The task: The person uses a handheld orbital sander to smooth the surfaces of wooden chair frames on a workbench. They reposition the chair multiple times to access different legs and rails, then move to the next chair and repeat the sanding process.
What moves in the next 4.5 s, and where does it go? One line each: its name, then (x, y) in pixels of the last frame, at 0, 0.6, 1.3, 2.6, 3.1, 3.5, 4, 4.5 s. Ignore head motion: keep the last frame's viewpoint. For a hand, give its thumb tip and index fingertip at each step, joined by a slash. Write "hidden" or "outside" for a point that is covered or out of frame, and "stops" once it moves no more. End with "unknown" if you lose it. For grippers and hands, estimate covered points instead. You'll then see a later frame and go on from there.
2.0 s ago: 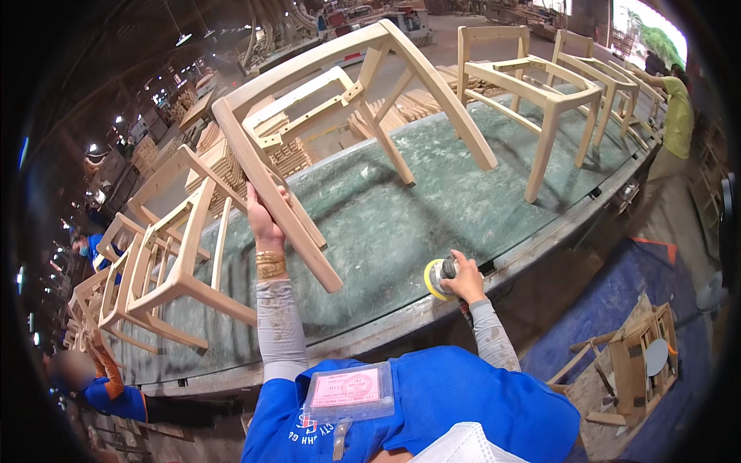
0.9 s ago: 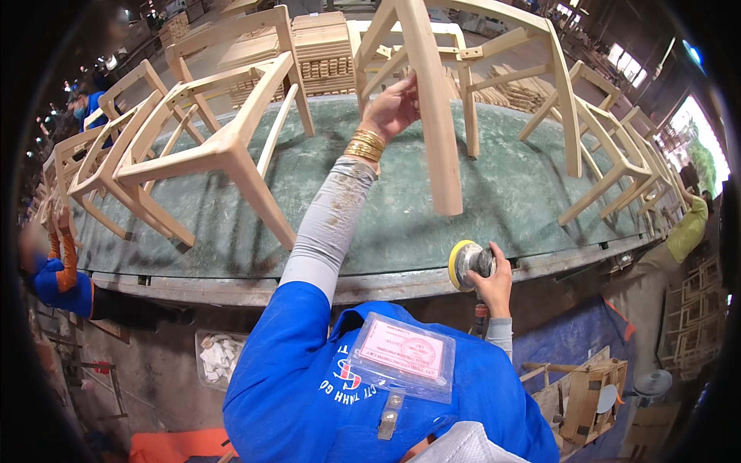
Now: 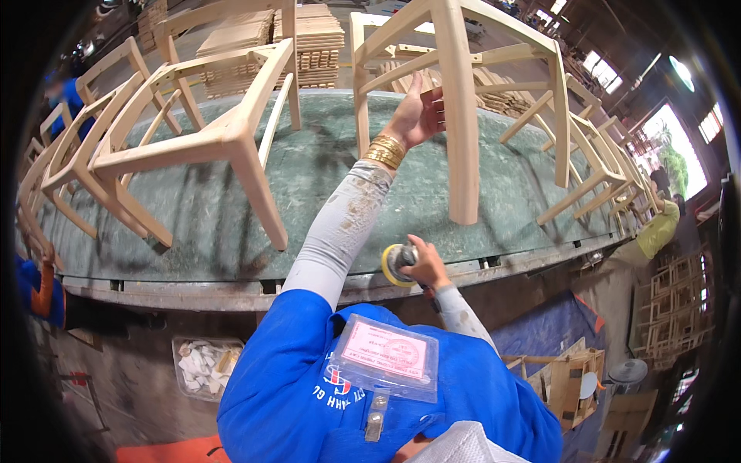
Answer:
wooden chair frame: (456, 60) (498, 68) (518, 89) (485, 115) stops
wooden chair frame: (214, 116) (214, 116) (214, 116) (205, 115) (215, 118) (228, 131) (244, 132) (195, 90)
orbital sander with yellow pad: (402, 263) (381, 243) stops
left hand: (421, 73)/(456, 90) (476, 144)/(454, 121) (462, 189)/(446, 172) (276, 187)/(245, 187) (280, 259)/(244, 250) (298, 252)/(260, 237) (257, 279)/(249, 277) (110, 276)/(110, 267)
right hand: (403, 272)/(411, 236) (445, 229)/(452, 218) (550, 179)/(554, 179) (425, 218)/(419, 213) (306, 116)/(299, 129) (294, 122)/(289, 131) (343, 121)/(334, 126) (277, 60)/(259, 65)

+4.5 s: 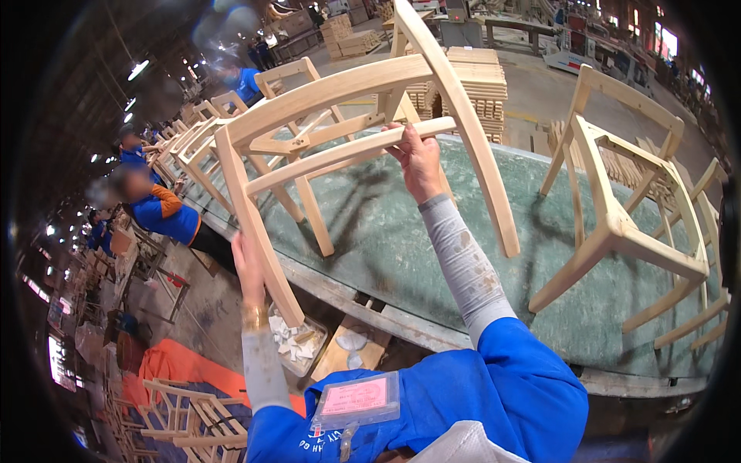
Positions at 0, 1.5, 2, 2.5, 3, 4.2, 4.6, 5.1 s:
wooden chair frame: (353, 127) (346, 132) (362, 131) (367, 150) (326, 165) (311, 167) (302, 156) (302, 153)
orbital sander with yellow pad: (484, 313) (484, 313) (484, 313) (484, 313) (484, 313) (373, 272) (246, 245) (241, 251)
left hand: (244, 240)/(247, 233) (348, 410)/(352, 416) (254, 281)/(257, 263) (316, 283)/(294, 261) (307, 281)/(294, 248) (299, 281)/(299, 244) (311, 282)/(304, 236) (316, 275)/(310, 236)
right hand: (411, 123)/(396, 124) (420, 119)/(411, 120) (418, 118)/(408, 117) (467, 116)/(452, 114) (462, 219)/(466, 206) (392, 280)/(395, 237) (284, 235)/(248, 207) (281, 231)/(242, 210)

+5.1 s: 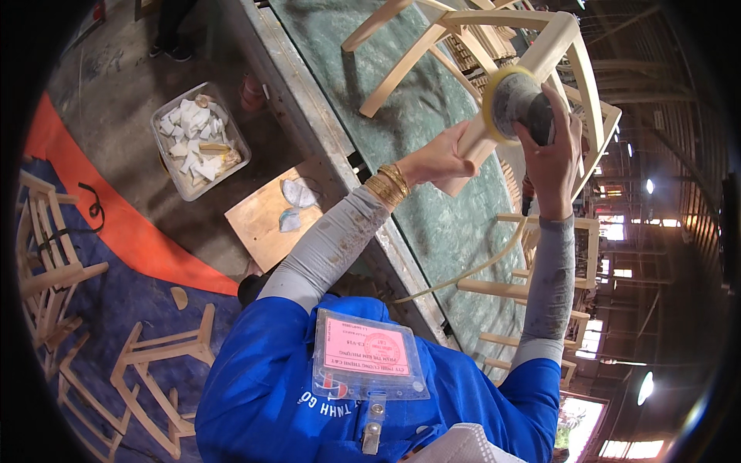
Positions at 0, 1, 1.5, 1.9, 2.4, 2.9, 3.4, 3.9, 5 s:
wooden chair frame: (533, 75) (546, 91) (572, 119) (570, 133) (563, 141) (569, 140) (556, 138) (533, 164) (546, 170)
orbital sander with yellow pad: (518, 106) (572, 170) (446, 249) (446, 245) (460, 253) stops
left hand: (481, 170)/(486, 127) (475, 179)/(482, 137) (460, 179)/(465, 147) (453, 189)/(462, 143) (433, 211)/(438, 170) (214, 294)/(211, 292) (222, 316)/(217, 313) (215, 333)/(208, 328) (424, 135)/(418, 132)
right hand: (522, 126)/(546, 87) (561, 175)/(595, 168) (439, 251)/(466, 238) (439, 242)/(457, 234) (495, 123)/(512, 110) (489, 146)/(513, 130) (482, 178)/(504, 163) (463, 253)/(502, 228) (531, 310)/(536, 298)

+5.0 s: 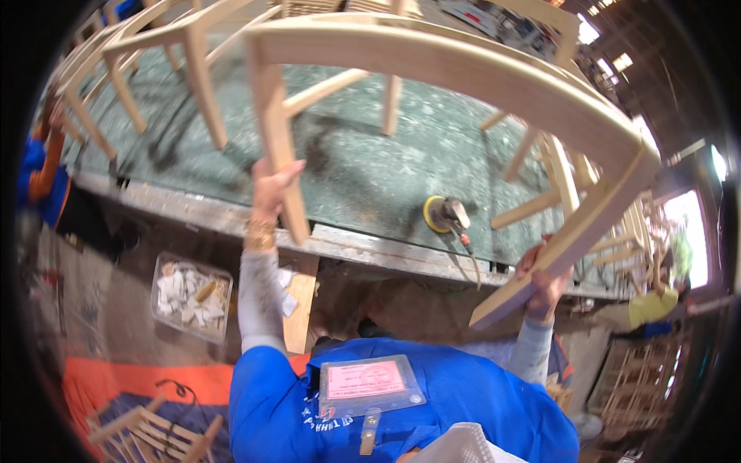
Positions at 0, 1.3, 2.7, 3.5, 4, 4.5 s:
wooden chair frame: (434, 75) (447, 24) (433, 34) (449, 31) (464, 38) (472, 49)
orbital sander with yellow pad: (446, 215) (450, 213) (379, 47) (404, 41) (423, 62) (404, 225)
left hand: (297, 165)/(292, 166) (331, 73)/(309, 76) (259, 161)/(284, 178) (294, 143)/(298, 143) (291, 132)/(302, 145) (330, 125)/(330, 131)
right hand: (537, 269)/(543, 233) (441, 220)/(451, 191) (354, 61)/(381, 27) (374, 51)/(401, 22) (387, 75)/(414, 41) (401, 221)/(412, 188)

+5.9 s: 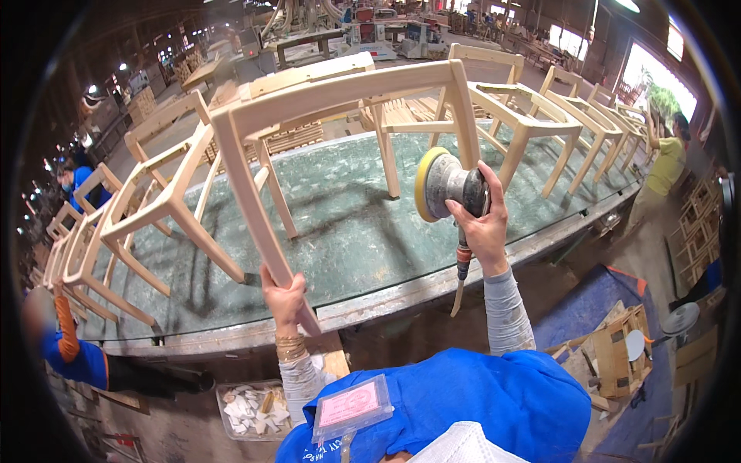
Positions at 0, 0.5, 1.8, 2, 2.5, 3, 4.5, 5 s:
wooden chair frame: (336, 122) (333, 150) (338, 157) (342, 155) (342, 158) (344, 160) (356, 103) (358, 122)
orbital sander with yellow pad: (450, 186) (460, 144) (469, 147) (475, 138) (472, 148) (490, 155) (458, 130) (471, 108)
left hand: (298, 270)/(277, 260) (274, 271)/(247, 259) (282, 294)/(254, 282) (288, 292)/(260, 281) (291, 294)/(264, 284) (292, 297)/(269, 291) (272, 206)/(258, 200) (295, 250)/(271, 238)
right hand: (449, 204)/(478, 165) (451, 169)/(481, 127) (452, 179)/(473, 132) (459, 167)/(480, 123) (457, 181)/(477, 136) (475, 190)/(498, 143) (453, 154)/(473, 111) (466, 131)/(481, 88)

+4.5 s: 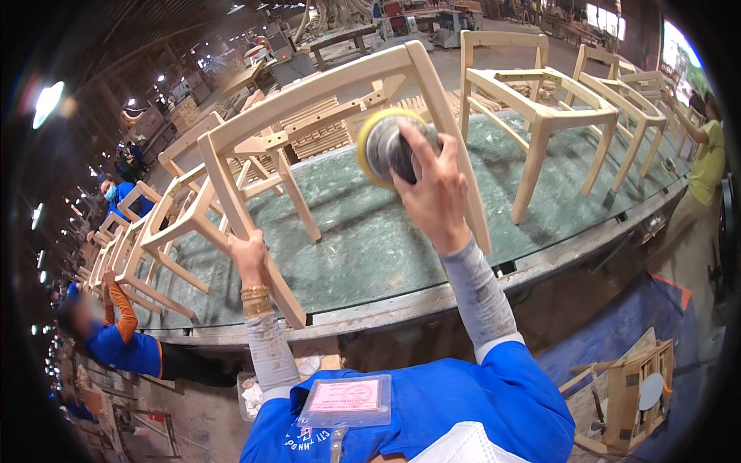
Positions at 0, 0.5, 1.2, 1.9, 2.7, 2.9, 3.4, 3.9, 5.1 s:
wooden chair frame: (330, 122) (335, 141) (338, 146) (325, 114) stops
orbital sander with yellow pad: (397, 149) (408, 120) (407, 172) (391, 8) (342, 32) (343, 37) (347, 32) (348, 32) (348, 9)
left hand: (257, 230)/(247, 224) (277, 268)/(259, 257) (275, 274)/(257, 262) (251, 210)/(244, 204) (246, 211)/(238, 202) (243, 217)/(234, 209) (242, 217)/(234, 210) (245, 205)/(236, 197) (245, 206)/(236, 199)
right hand: (401, 176)/(407, 125) (410, 148)/(413, 93) (413, 204)/(412, 148) (411, 5)/outside (359, 36)/(323, 20) (362, 42)/(323, 31) (359, 36)/(325, 29) (363, 39)/(326, 29) (365, 12)/(330, 1)

